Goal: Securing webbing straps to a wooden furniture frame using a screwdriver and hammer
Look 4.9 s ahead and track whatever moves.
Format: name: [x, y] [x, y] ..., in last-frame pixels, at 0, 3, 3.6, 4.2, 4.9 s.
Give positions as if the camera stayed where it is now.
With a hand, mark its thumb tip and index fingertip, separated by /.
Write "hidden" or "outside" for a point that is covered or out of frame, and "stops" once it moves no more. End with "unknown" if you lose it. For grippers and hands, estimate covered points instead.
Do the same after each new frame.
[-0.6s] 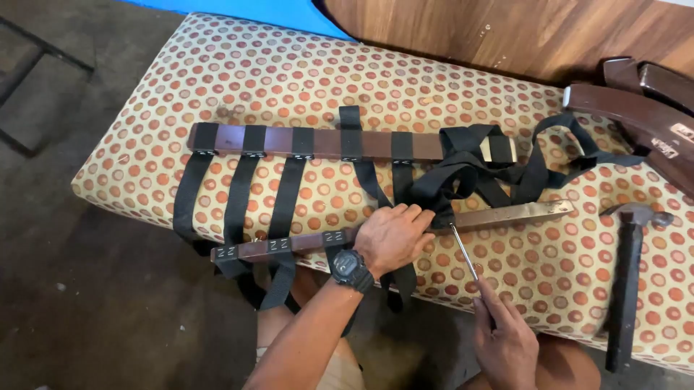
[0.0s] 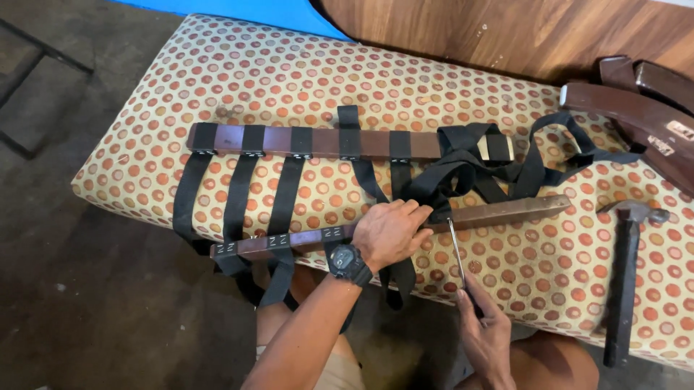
screwdriver with dark handle: [463, 276] [504, 362] [478, 252] [555, 245] [543, 346]
brown wooden rail with stapled straps: [393, 227] [401, 239] [384, 252] [349, 247] [461, 204]
tangled black webbing strap: [436, 186] [436, 186] [423, 238] [499, 195] [447, 219]
left hand: [430, 231]/[430, 208] [364, 258]/[361, 231] [358, 261]/[364, 243] [289, 279]/[292, 243] [419, 220]/[416, 201]
right hand: [461, 294]/[464, 276] [478, 366]/[479, 367] [442, 269]/[438, 273] [529, 232]/[537, 248] [554, 307]/[546, 308]

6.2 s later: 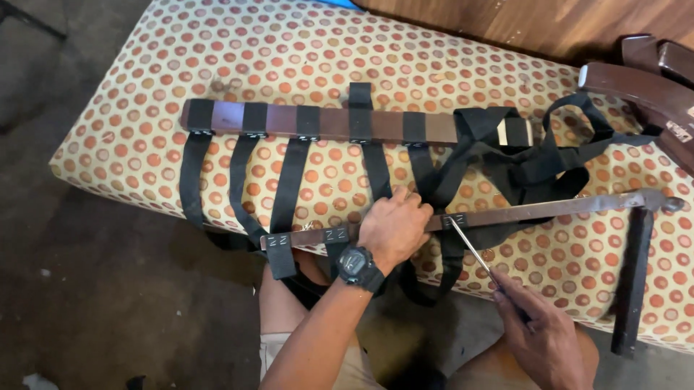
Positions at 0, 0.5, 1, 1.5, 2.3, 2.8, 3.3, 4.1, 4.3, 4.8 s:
screwdriver with dark handle: [490, 272] [494, 272] [502, 259] [488, 265] [486, 260] [473, 269] [477, 266] [508, 270] [510, 262] [486, 270]
left hand: [427, 235]/[421, 218] [424, 227]/[420, 221] [420, 219]/[417, 222] [420, 222]/[418, 223] [422, 225]/[416, 224] [423, 230]/[414, 225] [425, 231]/[413, 219] [424, 234]/[419, 220] [423, 230]/[421, 218] [423, 227]/[419, 225]
right hand: [497, 299]/[492, 271] [507, 298]/[496, 267] [528, 313]/[508, 252] [503, 291]/[497, 272] [502, 297]/[492, 263] [476, 294]/[475, 265] [479, 272]/[457, 273] [519, 300]/[511, 259] [523, 302]/[514, 254] [497, 301]/[493, 279]

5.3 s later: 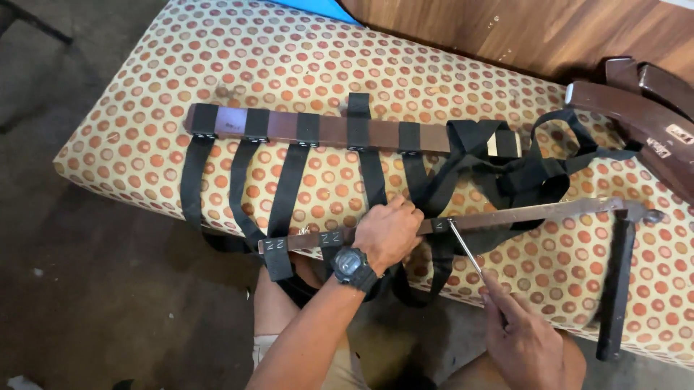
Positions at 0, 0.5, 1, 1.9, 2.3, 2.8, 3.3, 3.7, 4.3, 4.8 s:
screwdriver with dark handle: [479, 272] [472, 268] [471, 271] [463, 272] [469, 318] [483, 277] [486, 269] [490, 270] [492, 269] [484, 270]
right hand: [486, 300]/[486, 268] [476, 298]/[479, 266] [473, 297]/[478, 266] [474, 274]/[447, 287] [478, 323]/[479, 335] [493, 308]/[491, 269] [514, 315]/[495, 269] [519, 317]/[497, 267] [514, 304]/[496, 264] [501, 311]/[496, 276]

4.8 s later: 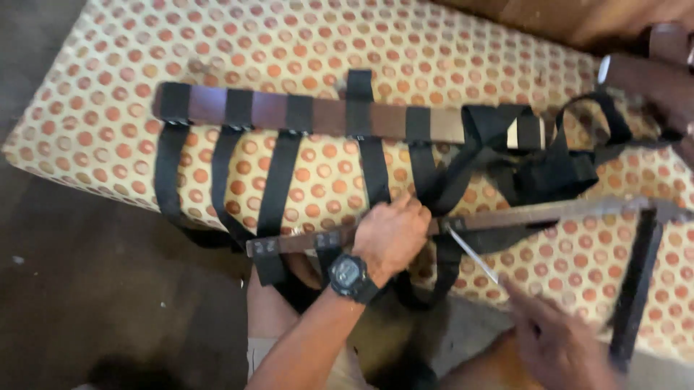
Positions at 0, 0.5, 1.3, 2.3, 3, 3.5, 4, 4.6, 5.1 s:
screwdriver with dark handle: [497, 280] [474, 290] [474, 288] [516, 276] [487, 285] [484, 283] [468, 281] [510, 298] [518, 281]
right hand: [514, 325]/[510, 286] [475, 318]/[480, 292] [487, 300]/[458, 300] [536, 313]/[522, 265] [499, 304]/[490, 287] [489, 312]/[490, 285] [476, 299]/[462, 282] [520, 334]/[515, 300] [535, 319]/[525, 275]

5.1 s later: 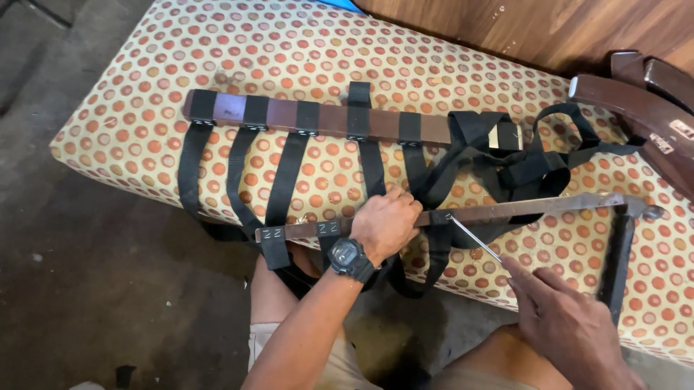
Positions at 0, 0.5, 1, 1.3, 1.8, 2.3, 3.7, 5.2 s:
screwdriver with dark handle: [499, 259] [495, 239] [473, 266] [479, 264] [492, 251] [469, 265] [480, 309] [498, 262]
right hand: [516, 292]/[505, 253] [535, 279]/[504, 236] [479, 292]/[475, 270] [488, 292]/[487, 264] [516, 293]/[497, 245] [476, 289]/[470, 268] [486, 321]/[479, 309] [509, 302]/[503, 254]

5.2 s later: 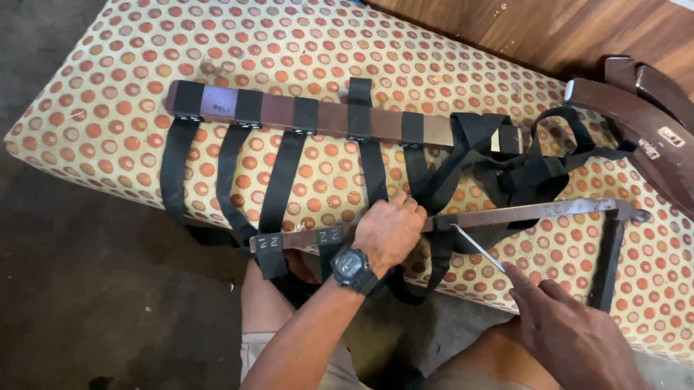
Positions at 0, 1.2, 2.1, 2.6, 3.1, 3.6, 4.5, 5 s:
screwdriver with dark handle: [502, 269] [474, 272] [507, 255] [525, 239] [505, 217] [463, 177] [481, 275] [485, 254]
brown wooden rail with stapled straps: [440, 223] [444, 218] [448, 220] [451, 228] [441, 221] [458, 233] [444, 224] [439, 224]
tangled black webbing strap: [438, 211] [438, 211] [438, 211] [460, 243] [442, 223] [449, 207] [441, 204] [441, 204]
left hand: [410, 223]/[414, 222] [446, 229]/[415, 221] [427, 234]/[414, 223] [439, 235]/[414, 226] [408, 206]/[400, 210] [438, 260]/[445, 238] [430, 238]/[419, 218] [428, 233]/[414, 220]
right hand: [513, 309]/[506, 261] [476, 298]/[478, 273] [476, 270]/[465, 257] [482, 252]/[491, 264] [475, 238]/[470, 226] [447, 202]/[445, 190] [488, 303]/[483, 269] [511, 305]/[495, 247]

